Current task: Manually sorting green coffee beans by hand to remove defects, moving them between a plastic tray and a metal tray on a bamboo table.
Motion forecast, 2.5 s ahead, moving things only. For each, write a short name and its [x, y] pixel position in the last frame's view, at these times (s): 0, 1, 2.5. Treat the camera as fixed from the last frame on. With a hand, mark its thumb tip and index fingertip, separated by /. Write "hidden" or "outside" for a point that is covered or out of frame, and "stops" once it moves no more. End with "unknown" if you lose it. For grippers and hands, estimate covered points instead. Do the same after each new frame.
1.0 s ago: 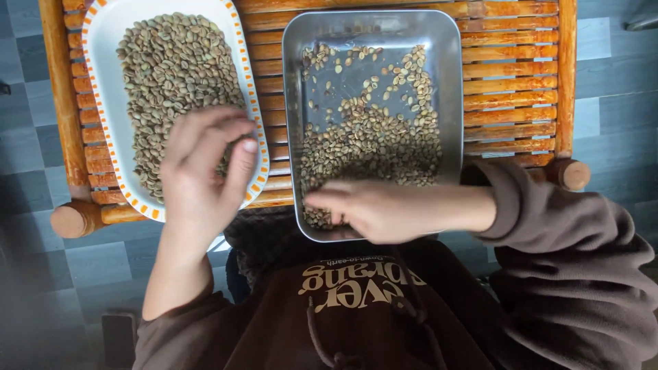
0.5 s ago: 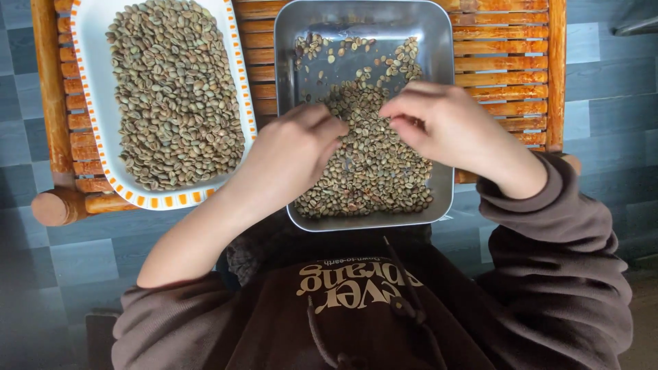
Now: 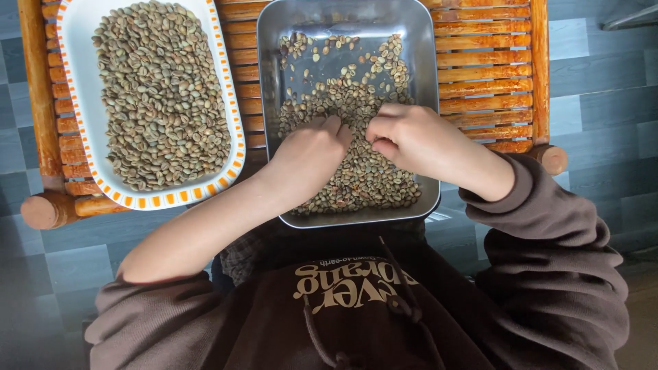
left hand: [336, 138]/[337, 138] [322, 120]/[338, 120] [287, 105]/[311, 91]
right hand: [380, 145]/[377, 142] [381, 131]/[375, 123] [358, 139]/[351, 134]

